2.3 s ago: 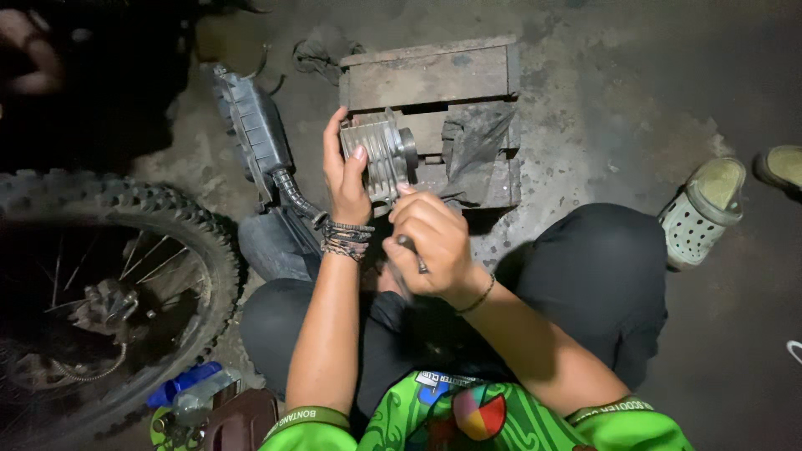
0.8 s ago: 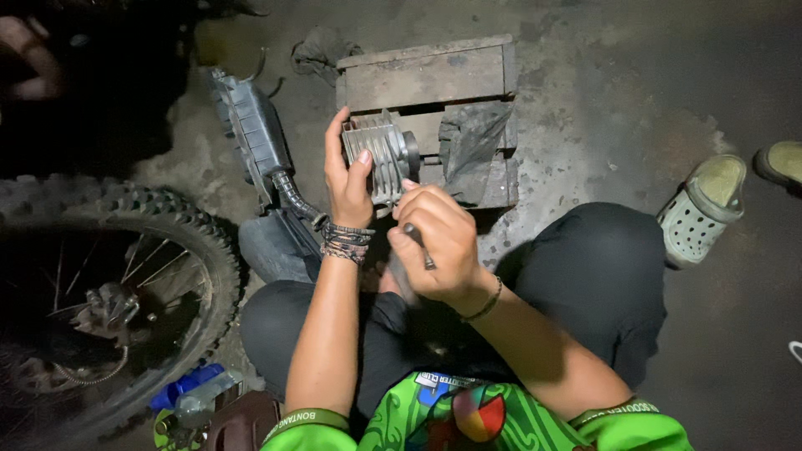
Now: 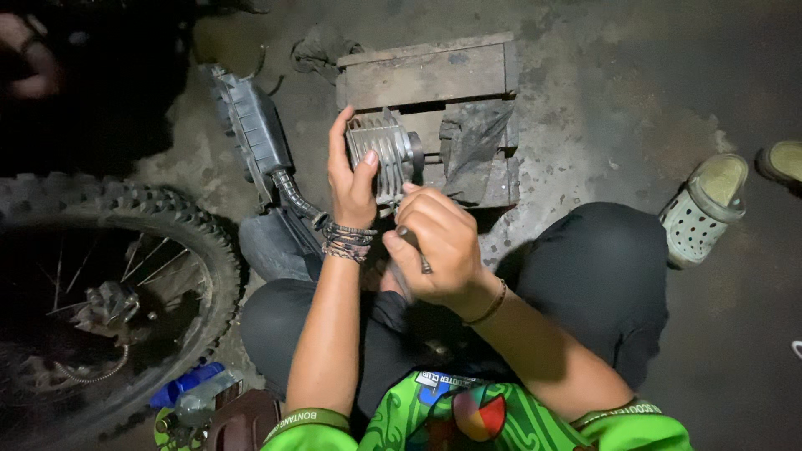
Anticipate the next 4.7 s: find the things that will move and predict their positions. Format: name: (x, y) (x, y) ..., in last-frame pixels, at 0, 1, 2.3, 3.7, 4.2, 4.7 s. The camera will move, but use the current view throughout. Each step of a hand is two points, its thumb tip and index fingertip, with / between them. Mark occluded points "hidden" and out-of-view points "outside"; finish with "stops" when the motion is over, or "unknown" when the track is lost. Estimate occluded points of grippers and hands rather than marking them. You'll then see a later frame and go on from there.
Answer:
thin dark metal hand tool: (409, 232) (409, 238) (412, 246) (409, 254) stops
left hand: (370, 154)/(349, 108) (383, 158)/(359, 108) (385, 155)/(357, 105) (389, 156)/(360, 107) stops
right hand: (384, 233)/(399, 242) (382, 235)/(402, 246) (383, 242)/(408, 254) (388, 259)/(402, 265) (385, 263)/(408, 267) (390, 262)/(408, 271)

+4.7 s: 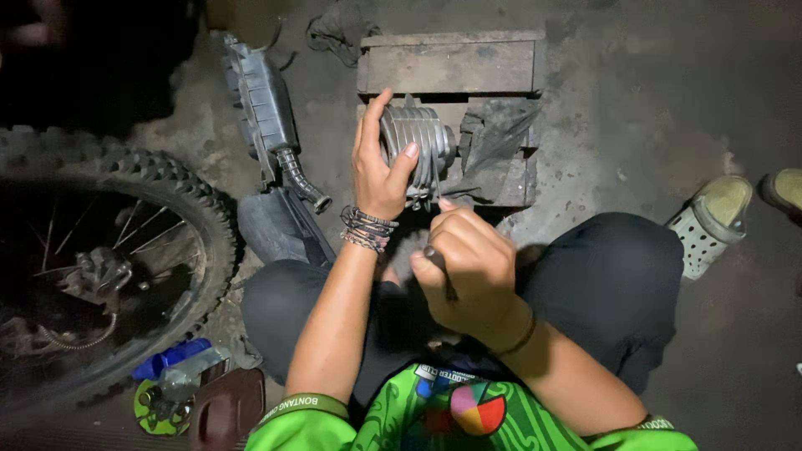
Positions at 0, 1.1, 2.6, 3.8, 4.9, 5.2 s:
thin dark metal hand tool: (436, 249) (435, 241) (447, 227) (439, 231) stops
right hand: (415, 253)/(428, 264) (416, 239)/(429, 253) (432, 220)/(433, 241) (421, 228)/(430, 245) (420, 227)/(428, 242) (423, 232)/(425, 252)

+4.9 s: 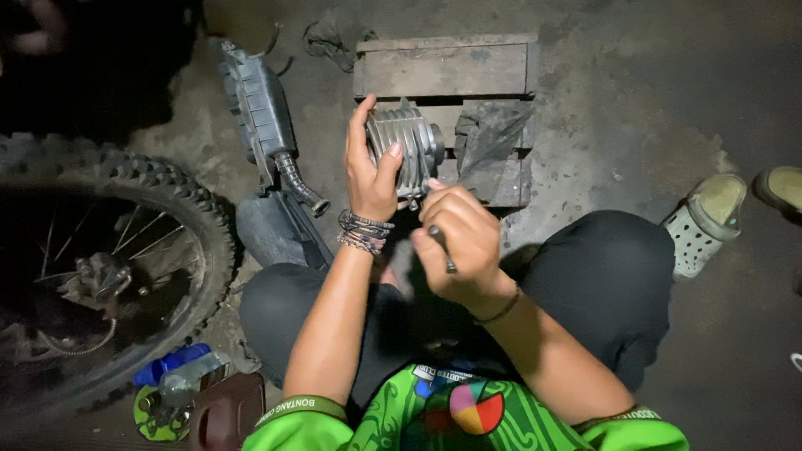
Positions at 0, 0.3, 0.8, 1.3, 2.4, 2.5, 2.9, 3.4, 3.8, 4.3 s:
thin dark metal hand tool: (435, 228) (434, 231) (438, 241) (432, 245) (433, 242) stops
right hand: (415, 226)/(423, 241) (417, 231)/(420, 250) (418, 238)/(424, 254) (413, 248)/(427, 260) (413, 242)/(427, 255) (412, 245)/(426, 259) (415, 234)/(429, 251) stops

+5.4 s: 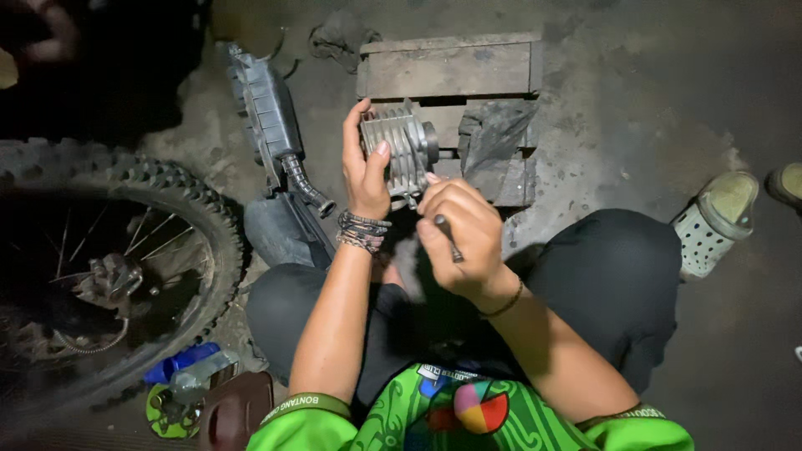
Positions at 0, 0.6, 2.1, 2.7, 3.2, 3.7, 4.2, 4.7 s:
thin dark metal hand tool: (439, 219) (422, 228) (411, 245) (412, 234) (412, 234) (415, 235) (421, 235) (429, 235)
left hand: (382, 144)/(365, 100) (371, 144)/(359, 101) (358, 141)/(353, 101) (359, 147)/(353, 103) (365, 146)/(357, 102) (369, 144)/(358, 101) (371, 144)/(359, 103) (378, 150)/(364, 104)
right hand: (421, 218)/(427, 233) (404, 228)/(415, 238) (391, 249)/(401, 253) (396, 235)/(406, 245) (394, 234)/(406, 243) (398, 237)/(407, 247) (404, 236)/(411, 243) (409, 227)/(420, 249)

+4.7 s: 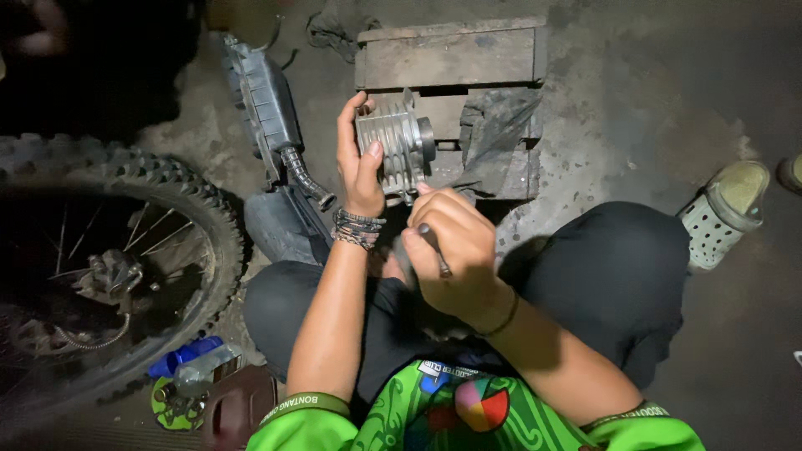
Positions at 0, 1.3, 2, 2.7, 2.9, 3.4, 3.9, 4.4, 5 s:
thin dark metal hand tool: (426, 232) (419, 237) (438, 259) (447, 233) (450, 221) (414, 237) (397, 259) stops
left hand: (375, 143)/(360, 95) (384, 151)/(367, 98) (374, 151)/(359, 97) (384, 148)/(366, 93) (381, 147)/(368, 91) (365, 146)/(360, 99) (359, 138)/(356, 100) stops
right hand: (405, 224)/(417, 246) (395, 231)/(415, 254) (416, 259)/(424, 272) (430, 228)/(430, 253) (432, 210)/(435, 245) (391, 230)/(410, 253) (367, 255)/(393, 272) (365, 249)/(392, 263) (364, 251)/(387, 271)

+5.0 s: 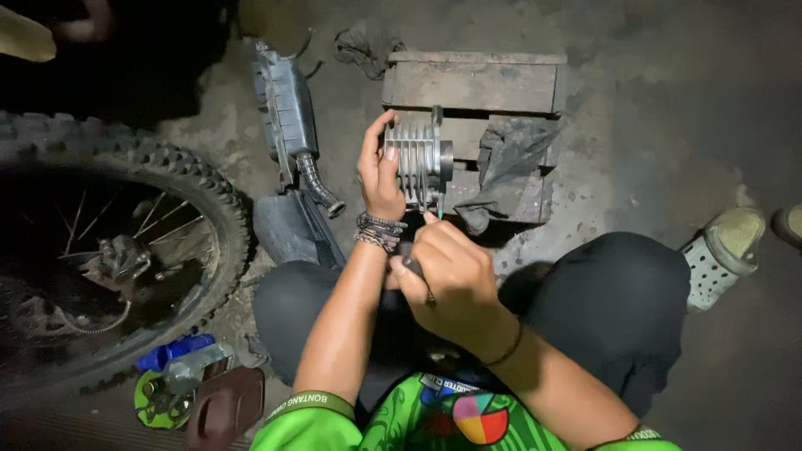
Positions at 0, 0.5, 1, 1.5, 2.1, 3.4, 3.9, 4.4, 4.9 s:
thin dark metal hand tool: (420, 261) (419, 261) (426, 255) (418, 248) (417, 260) (417, 250) (394, 254) (436, 270) (444, 252)
right hand: (395, 255)/(410, 278) (396, 256)/(407, 273) (410, 249)/(425, 270) (398, 239)/(419, 262) (398, 253)/(419, 274) (395, 240)/(416, 257) (373, 254)/(401, 259) (417, 264)/(428, 281) (430, 258)/(431, 216)

